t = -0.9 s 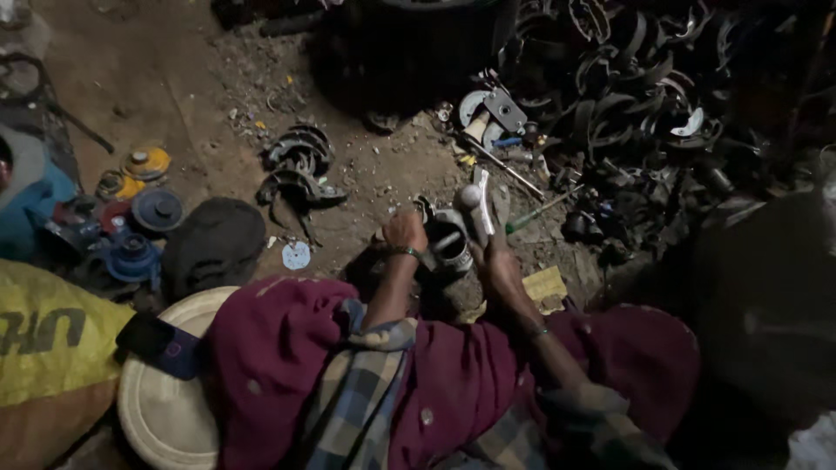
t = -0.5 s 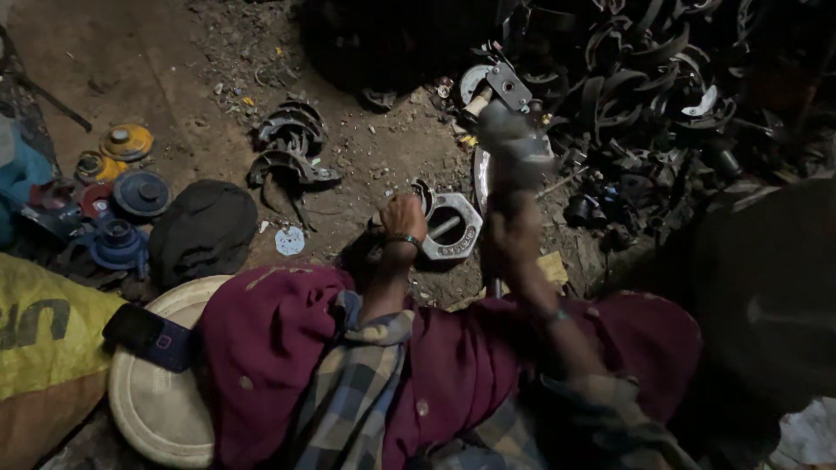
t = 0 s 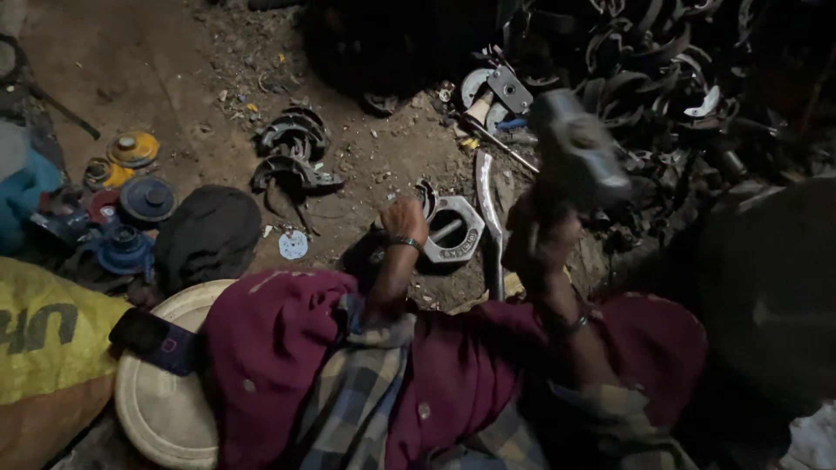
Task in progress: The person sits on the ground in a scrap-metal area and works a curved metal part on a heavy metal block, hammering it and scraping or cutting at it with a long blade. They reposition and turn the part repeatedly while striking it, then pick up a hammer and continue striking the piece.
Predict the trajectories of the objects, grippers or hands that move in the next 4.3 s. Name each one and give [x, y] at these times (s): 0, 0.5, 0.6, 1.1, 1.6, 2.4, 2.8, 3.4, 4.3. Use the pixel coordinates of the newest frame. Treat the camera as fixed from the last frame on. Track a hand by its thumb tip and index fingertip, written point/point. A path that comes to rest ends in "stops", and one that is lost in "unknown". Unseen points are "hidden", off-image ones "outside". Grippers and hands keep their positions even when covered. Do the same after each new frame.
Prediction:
ball-peen hammer: [570, 163] [500, 177] [545, 164] [494, 183] [472, 212] [451, 226] [499, 185] [521, 176] [481, 207]
right hand: [525, 206]/[526, 202] [494, 216]/[511, 205] [516, 214]/[517, 214] [490, 217]/[505, 210] [472, 236]/[488, 221] [454, 251]/[477, 243] [491, 228]/[504, 210] [508, 224]/[509, 218] [477, 231]/[488, 222]

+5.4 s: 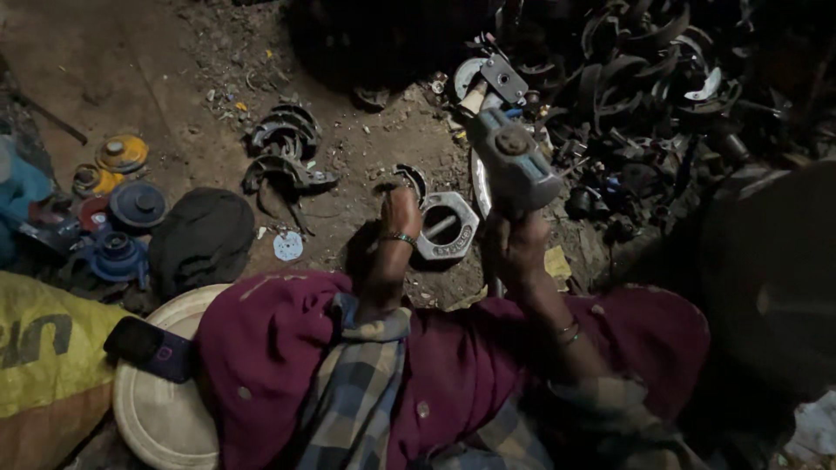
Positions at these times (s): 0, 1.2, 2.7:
ball-peen hammer: [516, 170] [468, 201] [466, 203]
curved metal brake shoe: [411, 180] [406, 188] [417, 197]
left hand: [413, 189]/[413, 198] [410, 194]/[412, 191] [437, 211]/[411, 194]
right hand: [495, 218]/[500, 201] [472, 230]/[486, 240] [467, 228]/[481, 233]

